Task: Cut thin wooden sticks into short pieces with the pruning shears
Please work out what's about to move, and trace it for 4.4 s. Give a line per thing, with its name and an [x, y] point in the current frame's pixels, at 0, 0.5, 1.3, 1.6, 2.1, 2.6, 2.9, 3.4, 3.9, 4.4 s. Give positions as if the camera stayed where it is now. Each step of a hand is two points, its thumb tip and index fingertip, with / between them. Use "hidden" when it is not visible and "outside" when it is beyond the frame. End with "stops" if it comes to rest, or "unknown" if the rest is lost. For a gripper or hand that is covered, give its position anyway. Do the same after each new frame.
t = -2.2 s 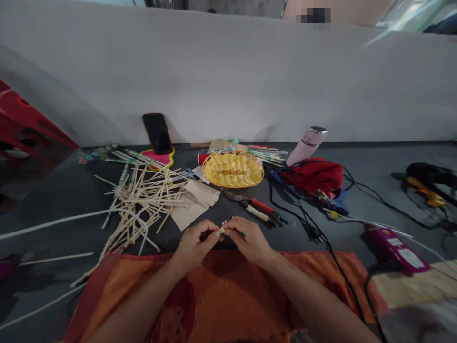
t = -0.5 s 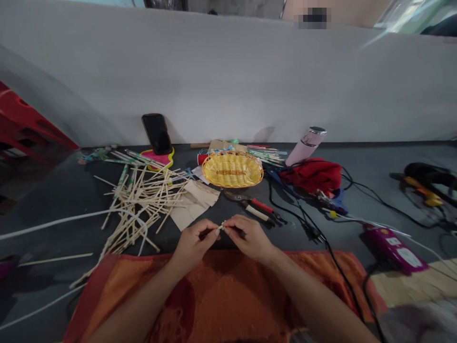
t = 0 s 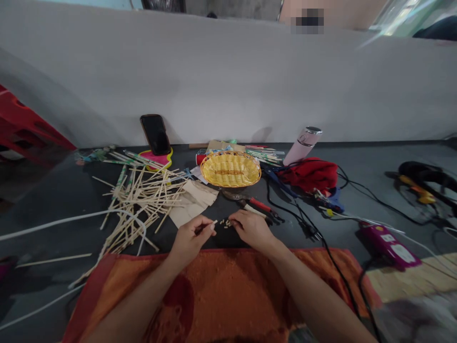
pruning shears with red and white handles: [247, 202] [248, 202] [247, 192] [238, 197] [222, 213] [222, 216] [223, 216] [224, 219] stops
short thin wooden stick: [214, 223] [214, 222] [208, 216] [201, 212] [195, 212] [196, 214] [197, 214] [197, 216] stops
left hand: [213, 225]/[214, 228] [213, 225]/[214, 228] [209, 219]/[209, 223] [201, 214]/[203, 217] [195, 213]/[198, 215] [201, 217]/[204, 220] [201, 218]/[204, 219] [203, 219]/[206, 223] [203, 221]/[205, 230] [202, 220]/[205, 228]
right hand: [235, 221]/[229, 222] [249, 211]/[251, 206] [247, 212]/[248, 208] [247, 220]/[235, 202] [245, 231]/[225, 214] [244, 233]/[223, 217] [241, 232]/[227, 212] [238, 232]/[227, 207] stops

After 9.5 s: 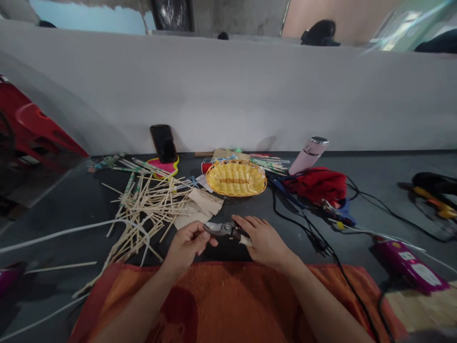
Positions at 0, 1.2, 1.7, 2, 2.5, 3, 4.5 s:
pruning shears with red and white handles: [233, 231] [233, 230] [233, 232] [233, 230] [250, 207] stops
short thin wooden stick: [206, 228] [205, 231] [205, 233] [204, 231] [204, 222] [222, 238] [222, 241]
left hand: [210, 231]/[207, 237] [210, 233]/[209, 238] [212, 236]/[211, 242] [211, 234]/[211, 240] [204, 224]/[205, 230] [220, 241]/[222, 240] [218, 241]/[219, 243]
right hand: [247, 241]/[233, 217] [246, 236]/[233, 218] [250, 238]/[233, 219] [247, 236]/[232, 216] [251, 223]/[250, 204] [250, 218]/[246, 225] [253, 219]/[248, 219]

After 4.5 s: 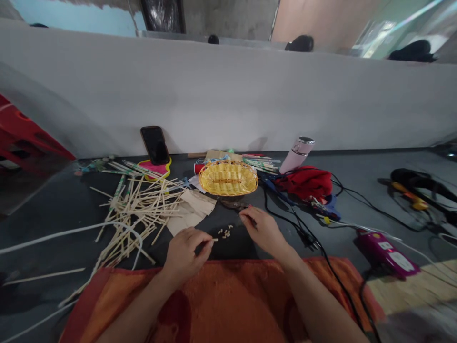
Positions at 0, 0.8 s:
pruning shears with red and white handles: [243, 208] [251, 198]
right hand: [244, 217]/[240, 218] [249, 213]/[253, 211]

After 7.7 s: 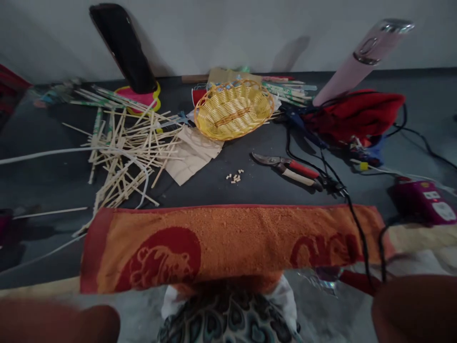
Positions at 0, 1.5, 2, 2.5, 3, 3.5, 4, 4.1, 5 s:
pruning shears with red and white handles: [283, 165] [282, 164] [285, 147] [251, 170] [243, 173] [242, 173] [241, 177] [241, 177] [241, 181]
short thin wooden stick: hidden [166, 225] [223, 178] [205, 167] [204, 172] [204, 174] [207, 177] [205, 177] [204, 180]

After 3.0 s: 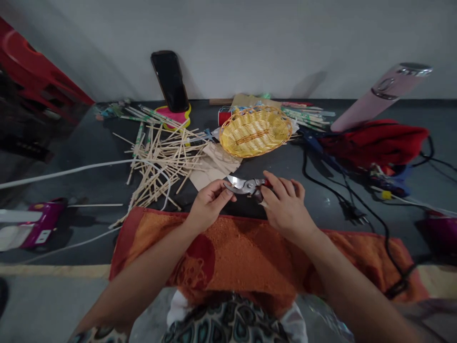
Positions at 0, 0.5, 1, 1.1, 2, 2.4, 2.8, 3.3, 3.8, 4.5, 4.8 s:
pruning shears with red and white handles: [256, 188] [256, 188] [255, 191] [255, 192] [254, 195] stops
short thin wooden stick: [226, 185] [226, 187] [228, 190] [227, 190] [226, 193] [227, 192] [226, 194] [226, 192] [228, 196] stops
left hand: [233, 189]/[234, 191] [234, 192]/[235, 196] [235, 195]/[235, 200] [235, 195]/[235, 201] [235, 198]/[235, 204] [235, 195]/[235, 202] [235, 199]/[236, 205] [237, 198]/[236, 201] [238, 203]/[238, 205] [238, 202]/[238, 208] [235, 201]/[234, 207]
right hand: [266, 202]/[259, 191] [267, 201]/[258, 190] [266, 202]/[259, 177] [266, 202]/[259, 178] [266, 204]/[255, 183] stops

